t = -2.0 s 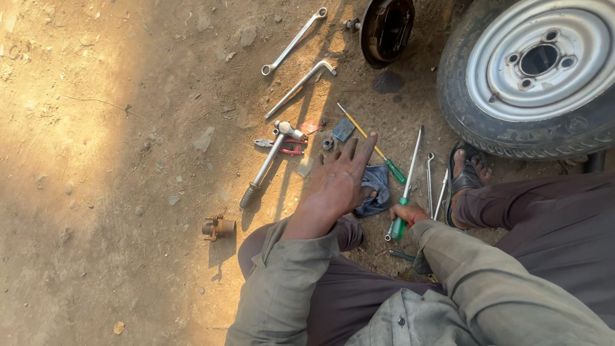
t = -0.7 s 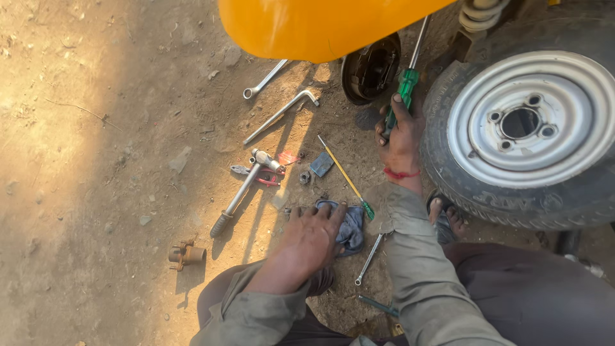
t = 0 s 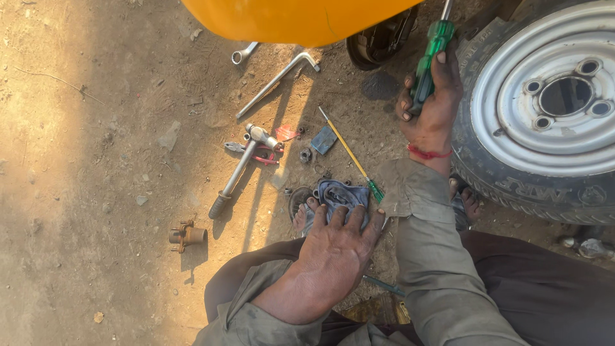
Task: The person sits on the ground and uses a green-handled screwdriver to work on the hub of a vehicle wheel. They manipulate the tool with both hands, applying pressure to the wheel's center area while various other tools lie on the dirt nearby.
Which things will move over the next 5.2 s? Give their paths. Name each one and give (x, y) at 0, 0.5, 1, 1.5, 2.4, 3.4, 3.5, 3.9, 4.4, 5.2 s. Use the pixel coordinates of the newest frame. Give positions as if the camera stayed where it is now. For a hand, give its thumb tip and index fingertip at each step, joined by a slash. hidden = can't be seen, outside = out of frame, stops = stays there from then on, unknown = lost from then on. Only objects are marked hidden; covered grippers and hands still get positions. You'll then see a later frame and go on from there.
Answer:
large green-handled screwdriver: (441, 31) (421, 28) (425, 36) (425, 43) (430, 48) (429, 47) (428, 47) (434, 40) (432, 37) (421, 54)
left hand: (363, 253)/(379, 211) (368, 257)/(384, 216) (369, 265)/(382, 221) (365, 265)/(381, 222) (362, 265)/(377, 219) (358, 266)/(370, 216) (358, 265)/(371, 216) (359, 271)/(373, 223) (358, 266)/(379, 217) (359, 265)/(372, 219)
right hand: (444, 58)/(447, 33) (423, 51)/(418, 36) (428, 56)/(425, 37) (421, 73)/(424, 51) (424, 77)/(433, 52) (426, 79)/(435, 51) (425, 79)/(433, 51) (429, 74)/(437, 45) (432, 67)/(439, 39) (411, 81)/(421, 61)

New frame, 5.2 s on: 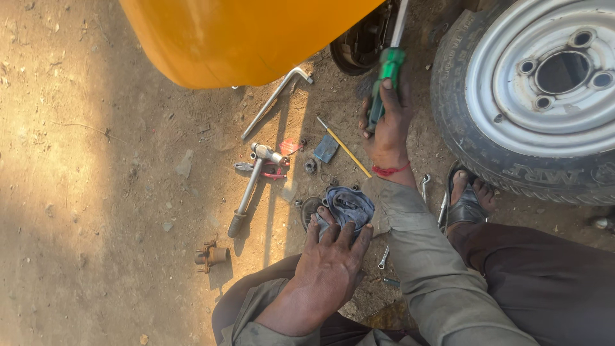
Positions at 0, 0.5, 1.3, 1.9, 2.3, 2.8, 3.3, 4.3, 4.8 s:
large green-handled screwdriver: (393, 56) (375, 93) (426, 177) (458, 149) (462, 149) (464, 149) (462, 139) (440, 126) (429, 129)
left hand: (359, 270)/(367, 223) (382, 248)/(381, 217) (419, 142)/(422, 124) (474, 152)/(473, 128) (475, 148)/(467, 117) (482, 145)/(453, 109) (478, 135)/(451, 98) (448, 123)/(434, 85) (435, 130)/(418, 95)
right hand: (386, 84)/(396, 62) (363, 125)/(379, 92) (416, 229)/(438, 179) (443, 205)/(467, 158) (445, 206)/(475, 162) (448, 209)/(478, 161) (445, 194)/(477, 152) (397, 209)/(446, 145) (402, 224)/(431, 166)

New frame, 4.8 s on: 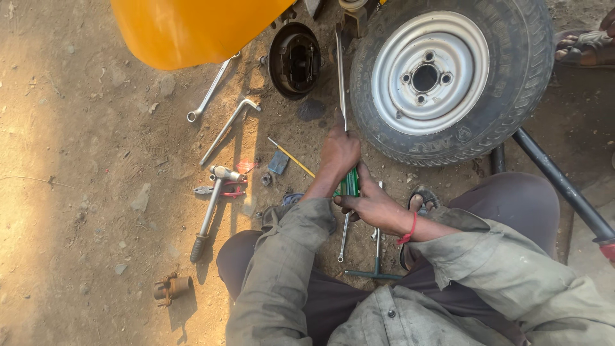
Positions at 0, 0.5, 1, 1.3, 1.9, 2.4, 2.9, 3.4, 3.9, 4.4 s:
large green-handled screwdriver: (346, 130) (352, 127) (354, 127) (353, 127) (339, 124) (339, 119) (329, 112) (331, 114) (331, 116) (333, 120)
left hand: (351, 132)/(336, 109) (357, 132)/(340, 108) (357, 137)/(340, 112) (358, 132)/(341, 108) (342, 129)/(341, 110) (339, 126)/(328, 100) (333, 125)/(323, 98) (334, 126)/(325, 99) (331, 126)/(325, 98) (328, 131)/(324, 105)
right hand: (338, 202)/(353, 157) (339, 202)/(361, 157) (339, 204)/(358, 161) (339, 201)/(359, 156) (330, 212)/(343, 156) (334, 214)/(337, 180) (335, 221)/(328, 206) stops

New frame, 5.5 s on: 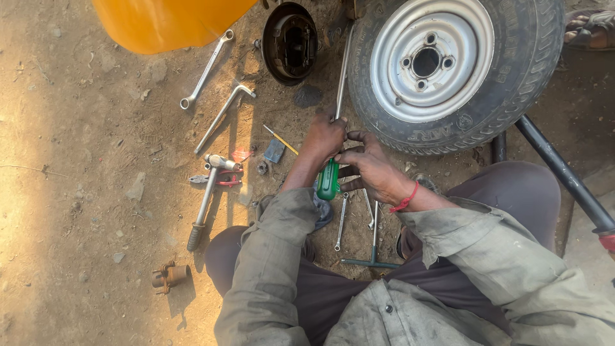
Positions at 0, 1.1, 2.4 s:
large green-handled screwdriver: (337, 117) (338, 124) (304, 128)
left hand: (341, 123)/(336, 107) (341, 124)/(337, 110) (310, 131)/(308, 113)
right hand: (341, 158)/(348, 136) (337, 168)/(346, 143) (297, 188)/(306, 156)

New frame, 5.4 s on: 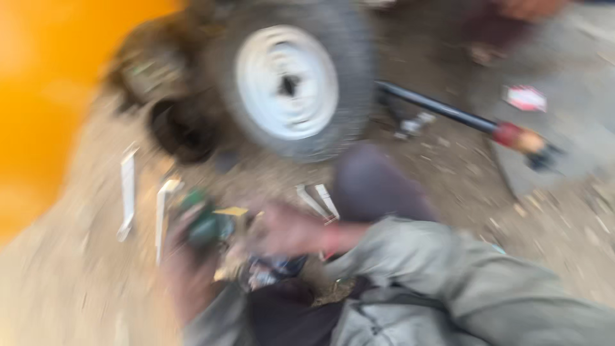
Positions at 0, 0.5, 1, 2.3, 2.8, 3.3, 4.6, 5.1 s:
large green-handled screwdriver: (199, 210) (230, 178) (265, 172) (250, 165) (259, 168) stops
left hand: (193, 216)/(188, 201) (254, 187)/(231, 169) (288, 198)/(261, 167) (270, 186)/(242, 157) (281, 193)/(248, 168) (280, 192)/(246, 166) (274, 194)/(249, 167) (274, 193)/(254, 171)
right hand: (244, 247)/(234, 212) (239, 161)/(248, 178) (251, 160)/(252, 169) (232, 147)/(232, 151) (245, 151)/(241, 155) (245, 149)/(242, 152) (238, 151)/(234, 153) (240, 151)/(236, 154)

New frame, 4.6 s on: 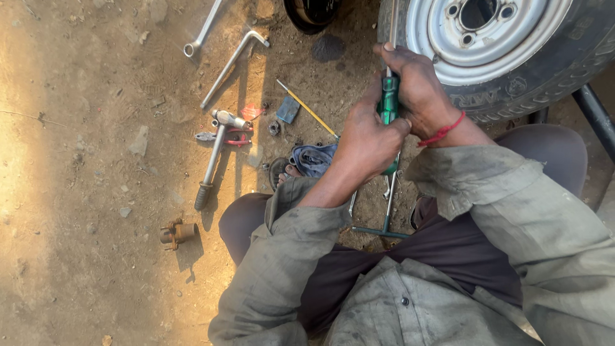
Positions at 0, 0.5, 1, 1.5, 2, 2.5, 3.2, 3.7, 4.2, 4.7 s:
large green-handled screwdriver: (389, 79) (389, 78) (391, 82) (386, 80) (384, 82) (385, 77) (404, 96) (414, 48) (421, 26) (422, 14)
left hand: (402, 119)/(391, 72) (402, 119)/(392, 81) (401, 126)/(392, 81) (398, 122)/(388, 78) (400, 122)/(387, 76) (401, 118)/(386, 68) (411, 143)/(391, 86) (435, 95)/(397, 33) (423, 99)/(394, 38) (423, 78)/(405, 8)
right hand: (388, 46)/(373, 46) (388, 47)/(373, 49) (389, 47)/(376, 50) (383, 48)/(373, 57) (381, 50)/(378, 64) (378, 45)/(376, 59) (397, 68)/(387, 65) (414, 9)/(395, 5) outside outside

